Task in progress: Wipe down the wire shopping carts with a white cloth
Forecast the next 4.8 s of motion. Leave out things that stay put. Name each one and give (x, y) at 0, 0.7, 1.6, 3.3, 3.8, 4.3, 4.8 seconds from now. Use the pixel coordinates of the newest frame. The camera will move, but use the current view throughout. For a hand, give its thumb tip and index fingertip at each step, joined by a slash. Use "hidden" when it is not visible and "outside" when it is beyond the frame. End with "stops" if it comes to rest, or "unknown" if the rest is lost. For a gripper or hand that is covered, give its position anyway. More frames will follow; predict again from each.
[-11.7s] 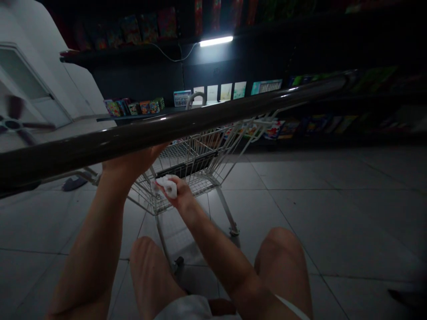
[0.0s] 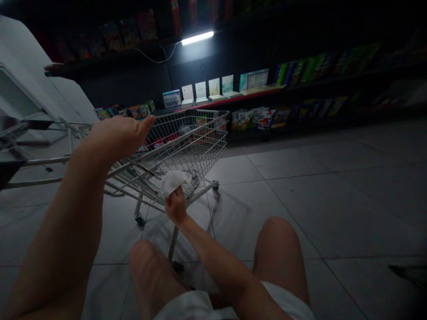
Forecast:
white cloth: (174, 183) (155, 143) (169, 167) hidden hidden hidden (199, 159)
left hand: (154, 121)/(138, 138) (146, 132)/(129, 147) (165, 145)/(159, 150) (165, 152)/(157, 155) (164, 151)/(156, 154) (157, 151)/(150, 155) (156, 149)/(150, 154)
right hand: (164, 195)/(159, 187) (154, 160)/(150, 157) (168, 182)/(165, 172) unknown

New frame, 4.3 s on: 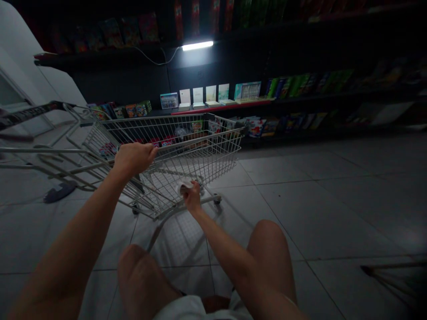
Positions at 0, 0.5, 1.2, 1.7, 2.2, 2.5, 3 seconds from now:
white cloth: hidden (197, 160) (192, 128) (182, 132) (238, 127) (187, 161) (175, 161)
left hand: (158, 148)/(149, 153) (157, 146)/(148, 152) (165, 161)/(145, 158) (150, 159)/(134, 160) (149, 154)/(133, 161) (170, 149)/(157, 154) (168, 147)/(158, 154)

